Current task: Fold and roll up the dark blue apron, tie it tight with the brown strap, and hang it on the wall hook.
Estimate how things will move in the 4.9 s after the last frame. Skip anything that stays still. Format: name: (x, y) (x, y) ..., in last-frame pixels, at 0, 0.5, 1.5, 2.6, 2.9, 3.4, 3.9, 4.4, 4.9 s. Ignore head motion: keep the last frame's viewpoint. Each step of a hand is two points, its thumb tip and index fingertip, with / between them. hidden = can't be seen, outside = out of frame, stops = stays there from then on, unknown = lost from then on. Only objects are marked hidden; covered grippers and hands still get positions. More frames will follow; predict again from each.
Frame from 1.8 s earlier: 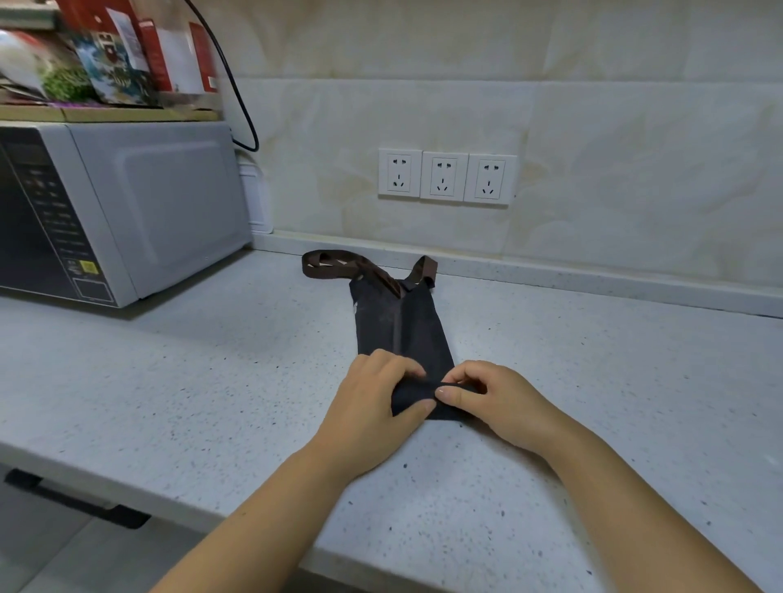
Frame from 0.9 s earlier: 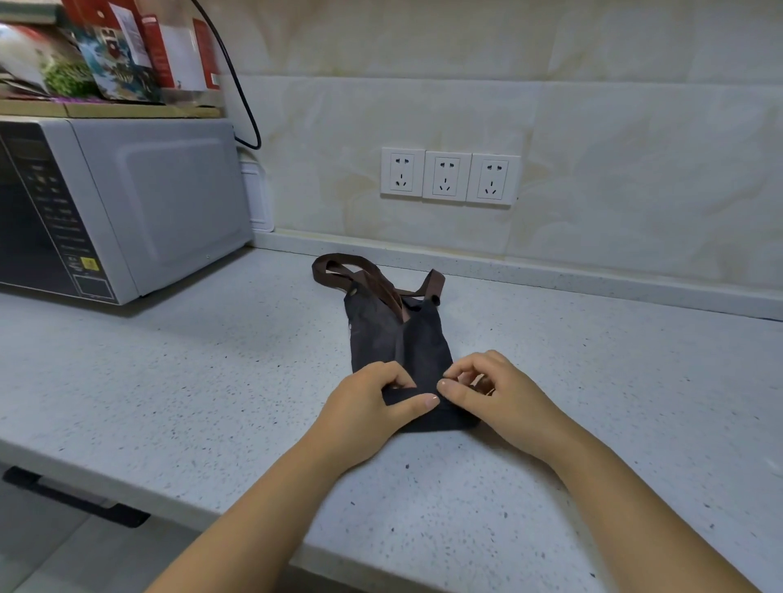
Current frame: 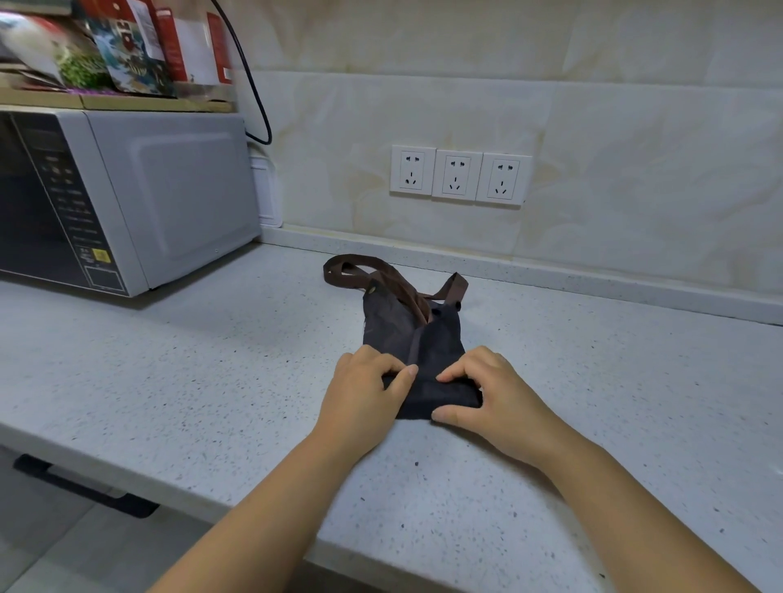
dark blue apron with brown straps: (418, 358) (422, 367) (436, 373) (429, 375) (430, 376) (435, 376) stops
left hand: (412, 363)/(411, 372) (424, 368)/(407, 394) (443, 403)/(439, 382) (437, 412)/(403, 419) (438, 411)/(407, 417) (434, 385)/(421, 401) (438, 390)/(429, 401) (436, 387)/(422, 407) (438, 382)/(436, 410)
right hand: (430, 413)/(434, 386) (438, 398)/(443, 390) (402, 350)/(407, 374) (444, 362)/(460, 377) (440, 358)/(463, 367) (453, 359)/(459, 366) (450, 359)/(452, 370) (443, 350)/(452, 364) (424, 324)/(441, 360)

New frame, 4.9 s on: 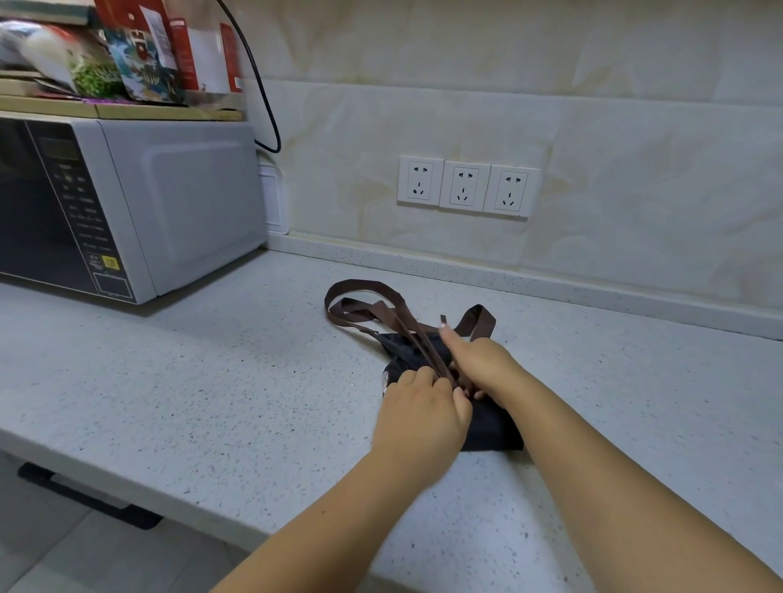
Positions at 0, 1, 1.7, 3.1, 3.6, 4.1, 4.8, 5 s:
dark blue apron with brown straps: (448, 389) (450, 388) (453, 391) (452, 387) (452, 388) (437, 386) (443, 402) (446, 406)
left hand: (447, 396)/(444, 424) (457, 383)/(450, 373) (459, 368)/(455, 386) (448, 375)/(453, 382) (450, 373)/(445, 390) (400, 365)/(412, 351) (385, 422)/(410, 391) (420, 448)/(446, 385)
right hand: (432, 336)/(449, 373) (466, 355)/(463, 365) (464, 338)/(458, 348) (524, 314)/(502, 307) (564, 384)/(588, 364) (445, 413)/(472, 349) (454, 463)/(481, 434) (463, 460)/(489, 434)

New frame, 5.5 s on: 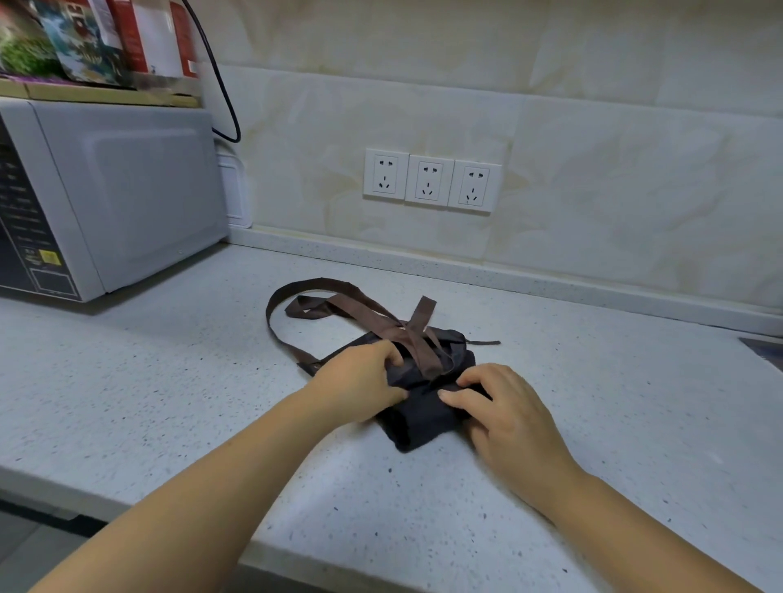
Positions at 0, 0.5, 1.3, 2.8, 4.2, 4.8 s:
dark blue apron with brown straps: (410, 386) (414, 404) (420, 419) (401, 413) (402, 397) (376, 398)
left hand: (405, 386)/(402, 368) (391, 443)/(414, 443) (437, 421)/(438, 422) (414, 397)/(397, 400) (346, 338)/(348, 338) (401, 448)/(383, 433)
right hand: (470, 418)/(447, 394) (504, 437)/(442, 404) (510, 429)/(458, 414) (475, 451)/(449, 443) (438, 473)/(430, 443) (389, 487)/(413, 438)

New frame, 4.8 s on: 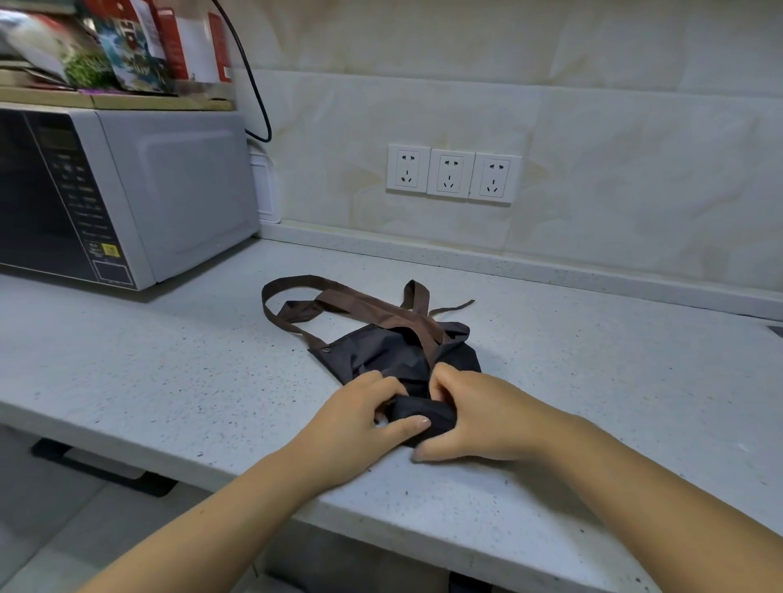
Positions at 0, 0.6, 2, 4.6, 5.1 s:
dark blue apron with brown straps: (404, 373) (420, 389) (408, 384) (422, 378) (429, 380)
left hand: (427, 417)/(410, 406) (387, 402)/(386, 383) (442, 455)/(445, 407) (441, 446)/(462, 403) (480, 462)/(450, 407)
right hand: (417, 452)/(438, 410) (466, 435)/(441, 431) (382, 354)/(391, 364) (376, 313)/(369, 320) (471, 346)/(484, 347)

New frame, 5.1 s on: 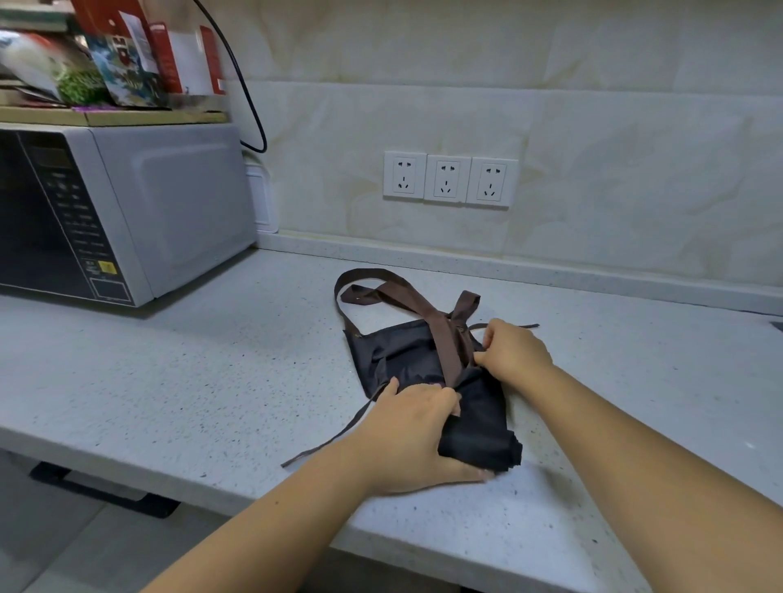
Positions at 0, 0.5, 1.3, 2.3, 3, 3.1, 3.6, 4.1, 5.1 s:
dark blue apron with brown straps: (434, 389) (438, 390) (429, 392) (438, 394) (431, 394) (433, 394) (433, 386) (434, 385) (424, 363)
left hand: (490, 473)/(456, 417) (490, 468)/(463, 404) (498, 457)/(474, 389) (493, 460)/(448, 425) (494, 456)/(447, 416) (495, 455)/(447, 420) (489, 449)/(448, 412) (435, 413)/(427, 402) (420, 350)/(413, 367)
right hand: (475, 352)/(488, 353) (518, 330)/(527, 333) (351, 365)/(393, 368) (386, 366)/(388, 365) (379, 402)/(381, 397) (374, 387)/(385, 398) (464, 418)/(451, 398) (476, 409)/(465, 409) (448, 390)/(451, 364)

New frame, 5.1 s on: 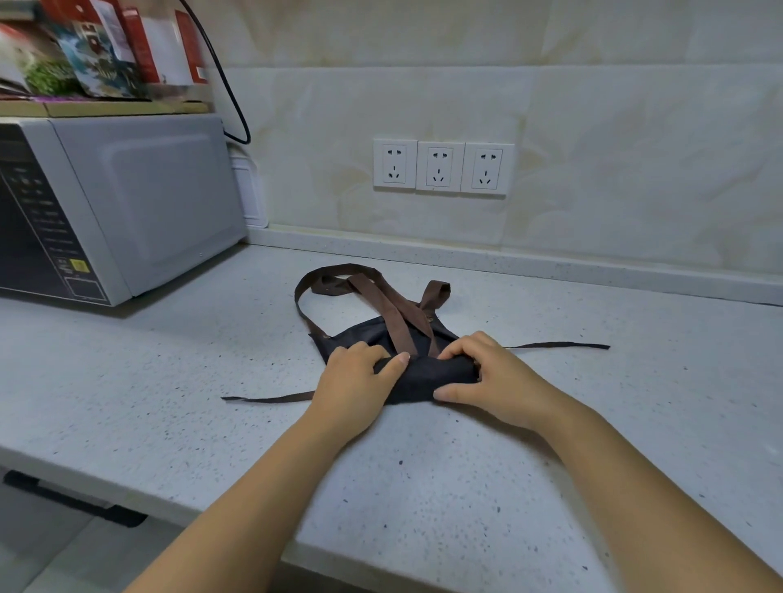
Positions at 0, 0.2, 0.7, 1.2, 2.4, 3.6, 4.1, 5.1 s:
dark blue apron with brown straps: (406, 364) (408, 369) (410, 367) (422, 373) (427, 331) (425, 307) (400, 308) (465, 310)
left hand: (402, 350)/(396, 368) (396, 347)/(396, 368) (392, 338)/(382, 371) (426, 340)/(401, 375) (463, 357)/(416, 324) (444, 296)/(451, 301) (410, 287)/(404, 297) (487, 318)/(496, 329)
right hand: (430, 395)/(434, 366) (436, 370)/(443, 378) (436, 386)/(433, 359) (443, 343)/(464, 356) (565, 289)/(543, 332) (468, 347)/(452, 352) (467, 362)/(464, 376) (493, 320)/(485, 314)

